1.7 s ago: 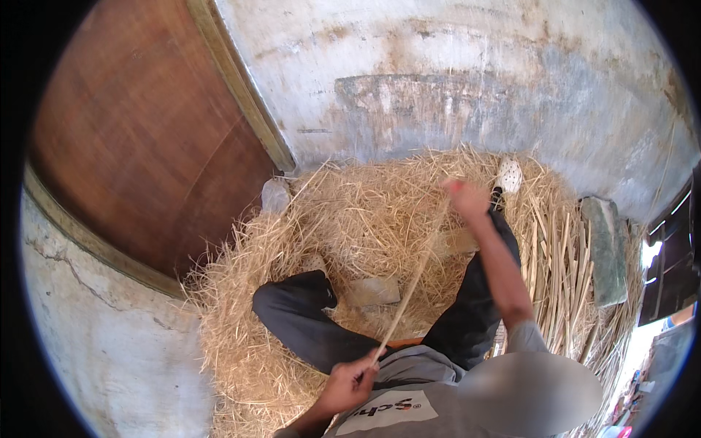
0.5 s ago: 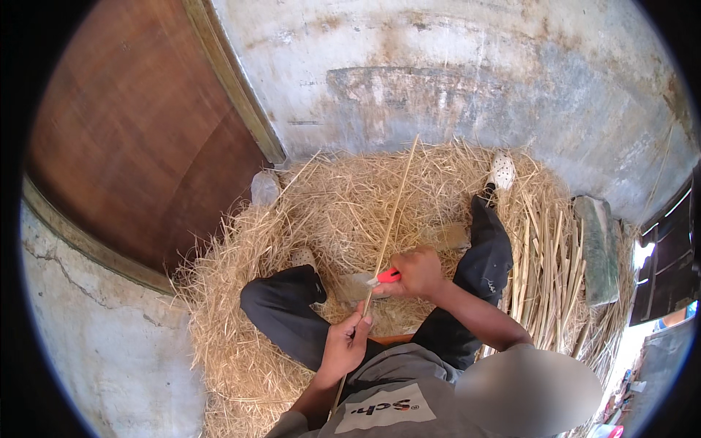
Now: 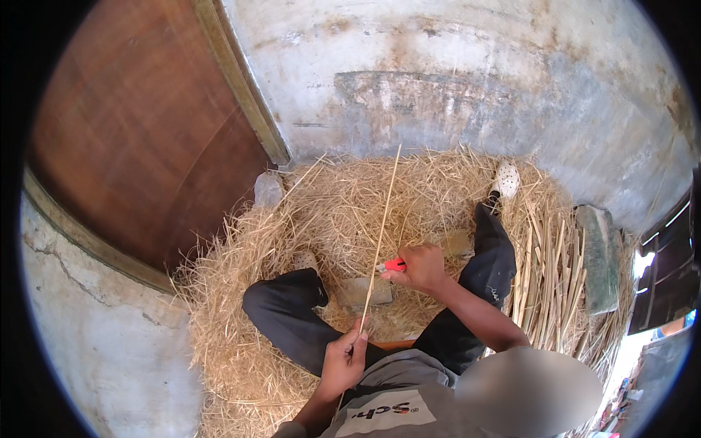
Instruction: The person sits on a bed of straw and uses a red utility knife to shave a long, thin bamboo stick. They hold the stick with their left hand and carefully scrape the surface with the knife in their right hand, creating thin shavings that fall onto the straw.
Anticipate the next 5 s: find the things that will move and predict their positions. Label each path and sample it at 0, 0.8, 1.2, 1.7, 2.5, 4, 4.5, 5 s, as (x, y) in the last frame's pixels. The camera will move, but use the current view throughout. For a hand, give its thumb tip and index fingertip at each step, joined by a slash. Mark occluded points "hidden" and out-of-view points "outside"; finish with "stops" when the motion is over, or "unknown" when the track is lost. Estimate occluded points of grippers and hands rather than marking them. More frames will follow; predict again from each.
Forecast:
long thin bamboo stick: (371, 285) (375, 281) (389, 302) (411, 320) (384, 285) (418, 310) (398, 284) (391, 286)
red utility knife: (396, 265) (404, 299) (413, 268) (409, 273) (402, 280) (474, 182) (420, 259) (408, 272)
left hand: (365, 333)/(367, 318) (368, 327)/(370, 311) (380, 344)/(380, 325) (374, 378)/(379, 366) (380, 325)/(383, 307) (378, 379)/(385, 365) (379, 338)/(392, 323) (376, 345)/(385, 328)
right hand: (382, 278)/(411, 263) (393, 306)/(414, 294) (402, 273)/(426, 258) (484, 177)/(488, 193) (387, 296)/(418, 278) (459, 177)/(472, 191) (395, 277)/(426, 268) (394, 270)/(422, 260)

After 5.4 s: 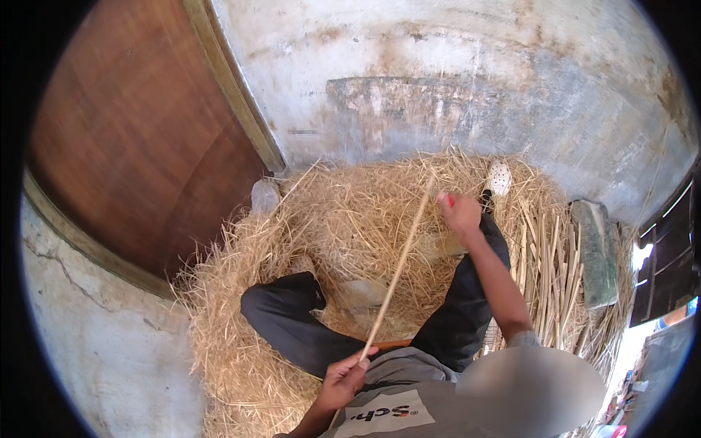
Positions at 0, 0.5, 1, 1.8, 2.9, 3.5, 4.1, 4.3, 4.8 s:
long thin bamboo stick: (388, 299) (382, 281) (385, 289) (390, 273) (382, 282) (422, 313) (378, 274) (380, 275) (387, 289)
red utility knife: (450, 201) (396, 278) (413, 223) (415, 252) (407, 252) (457, 163) (399, 272) (399, 272) (427, 213)
left hand: (366, 363)/(373, 347) (370, 345)/(369, 320) (373, 355)/(371, 330) (368, 322)/(386, 310) (363, 340)/(377, 327) (359, 365)/(375, 356) (361, 339)/(371, 324) (362, 343)/(374, 329) (365, 355)/(376, 343)
right hand: (432, 198)/(446, 212) (381, 281)/(408, 269) (397, 227)/(416, 229) (394, 270)/(425, 259) (389, 261)/(420, 247) (442, 164)/(460, 178) (381, 291)/(412, 272) (383, 276)/(415, 262) (408, 221)/(436, 221)

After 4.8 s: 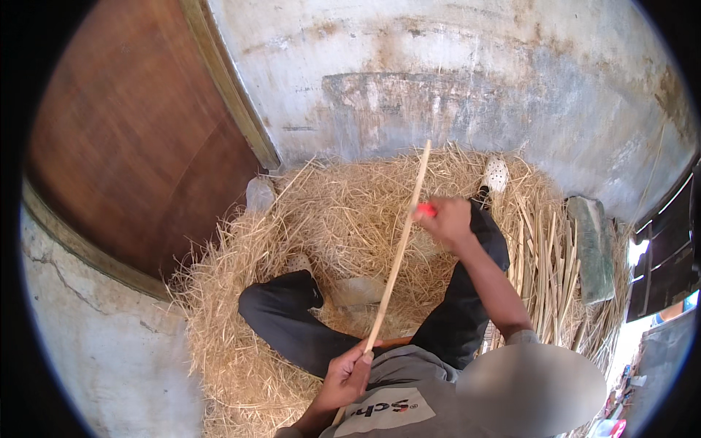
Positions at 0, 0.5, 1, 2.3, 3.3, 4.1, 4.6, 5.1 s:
long thin bamboo stick: (389, 287) (389, 291) (377, 281) (380, 279) (365, 284) (376, 281) (378, 283) (385, 288)
red utility knife: (427, 210) (432, 190) (439, 225) (406, 239) (440, 227) (397, 268) (401, 257) (418, 222)
left hand: (368, 355)/(379, 343) (369, 358)/(380, 346) (363, 341)/(371, 326) (365, 338)/(378, 326) (355, 338)/(363, 324) (367, 334)/(374, 316) (366, 340)/(374, 324) (368, 351)/(377, 334)
right hand: (408, 218)/(436, 218) (417, 196)/(440, 193) (427, 224)/(438, 230) (387, 253)/(417, 244) (424, 225)/(439, 234) (379, 285)/(410, 267) (383, 274)/(412, 258) (400, 236)/(427, 225)

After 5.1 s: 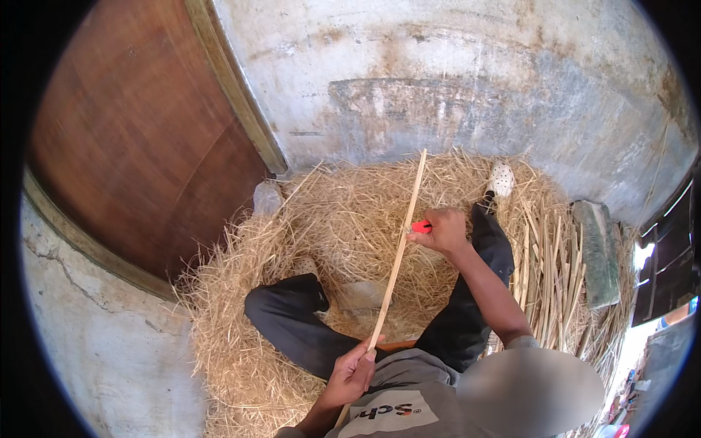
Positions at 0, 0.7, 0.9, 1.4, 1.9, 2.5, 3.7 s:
long thin bamboo stick: (389, 291) (440, 325) (378, 294) (388, 293) (390, 281) (392, 284) (421, 314)
red utility knife: (422, 227) (471, 178) (462, 194) (424, 248) (412, 261) (417, 235) hidden
left hand: (371, 353)/(381, 337) (375, 390)/(386, 378) (358, 361)/(369, 345) (376, 331)/(386, 320) (380, 326)/(382, 303) (382, 336)/(381, 311) (382, 376)/(386, 356)
right hand: (404, 240)/(431, 230) (463, 169)/(472, 188) (467, 186)/(472, 203) (406, 242)/(404, 254) (393, 274)/(418, 269) (399, 240)/(427, 242) (466, 181)/(472, 200)

